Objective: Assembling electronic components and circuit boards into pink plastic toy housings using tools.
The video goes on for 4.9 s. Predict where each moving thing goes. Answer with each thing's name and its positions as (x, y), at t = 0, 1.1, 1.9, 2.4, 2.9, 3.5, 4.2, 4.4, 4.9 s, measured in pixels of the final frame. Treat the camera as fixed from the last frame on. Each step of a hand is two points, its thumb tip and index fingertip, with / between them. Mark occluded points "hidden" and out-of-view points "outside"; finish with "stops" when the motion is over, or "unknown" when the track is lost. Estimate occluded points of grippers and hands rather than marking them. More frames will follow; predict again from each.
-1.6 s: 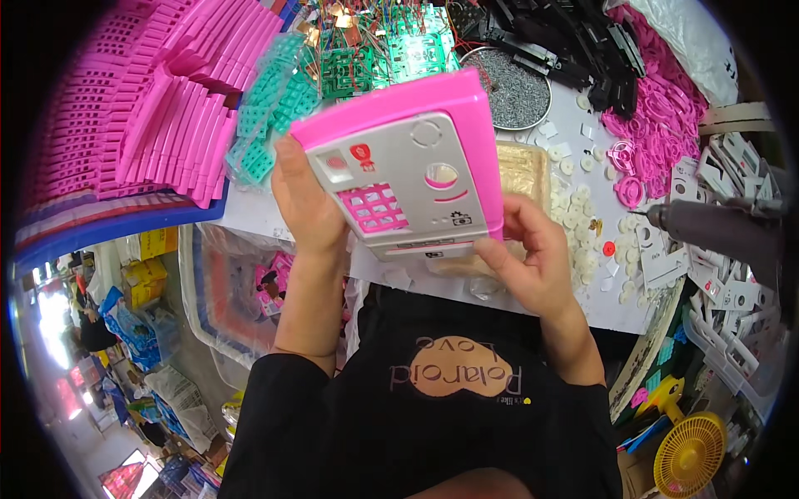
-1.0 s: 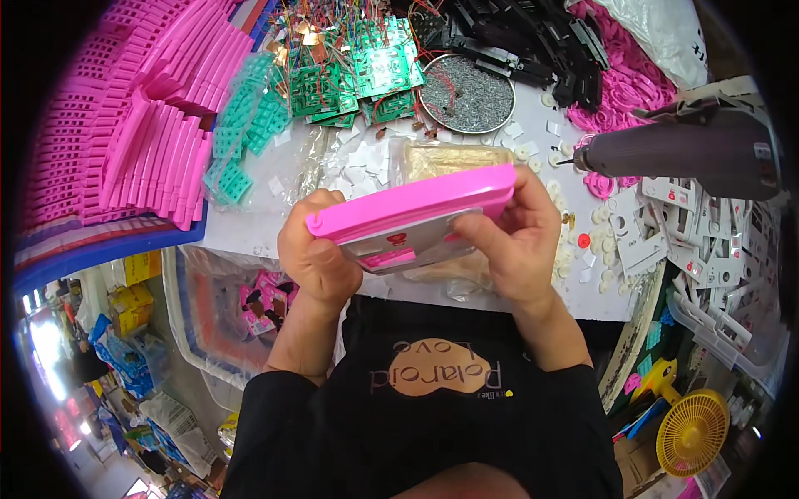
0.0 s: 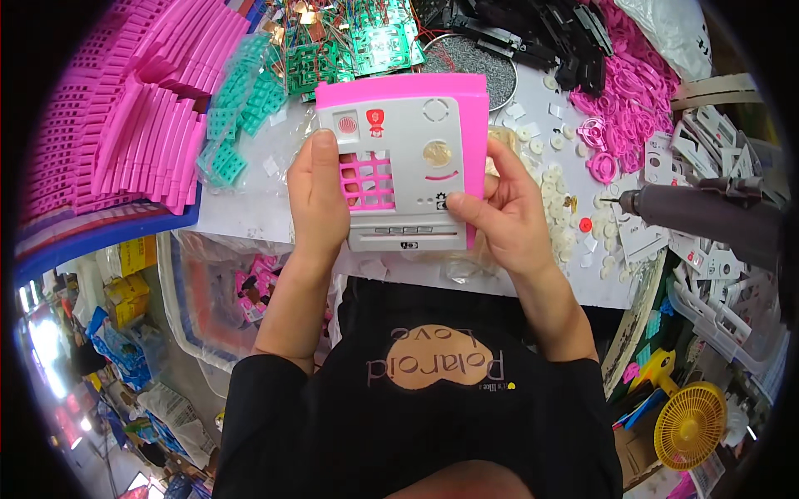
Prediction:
pink toy housing with grey faceplate: (402, 162) (458, 184) stops
left hand: (314, 130)/(357, 133) (417, 184)/(398, 133) (466, 151)/(474, 136) (414, 165)/(418, 152) (425, 202)/(444, 184) (418, 197)/(443, 180) (417, 203)/(446, 189) (416, 201)/(442, 189) (429, 198)/(446, 183)
right hand: (451, 198)/(459, 131) (490, 213)/(499, 160) (731, 308)/(753, 259) (484, 239)/(485, 201) (471, 237)/(466, 194) (469, 231)/(464, 187) (479, 241)/(472, 201) (480, 237)/(476, 207) (560, 143)/(559, 132)

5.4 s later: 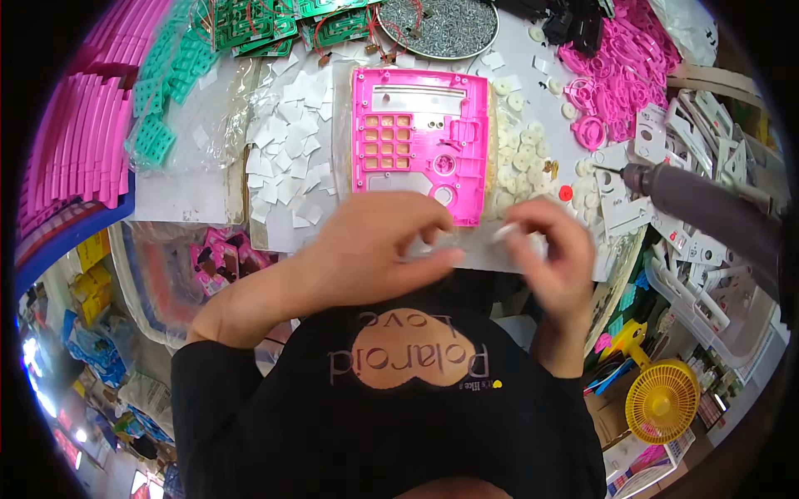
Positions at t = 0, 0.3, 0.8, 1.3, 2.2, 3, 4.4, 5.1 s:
small white plastic disc: (504, 232) (451, 205) hidden hidden (447, 165) stops
grey electric screwdriver: (714, 210) (714, 210) (714, 210) (714, 210) (670, 157) (638, 261) (707, 211) (714, 186)
left hand: (433, 233)/(442, 222) (444, 224)/(440, 218) (400, 180)/(398, 167) (440, 20)/(425, 24) (454, 119)/(449, 111) (452, 218)/(450, 179) (339, 131)/(332, 112) (245, 135)/(240, 118)
right hand: (518, 220)/(515, 204) (462, 209)/(468, 201) (455, 160)/(464, 157) (462, 157)/(459, 153) (661, 161)/(660, 72) (607, 300)/(634, 226) (696, 219)/(703, 129) (601, 376)/(712, 379)

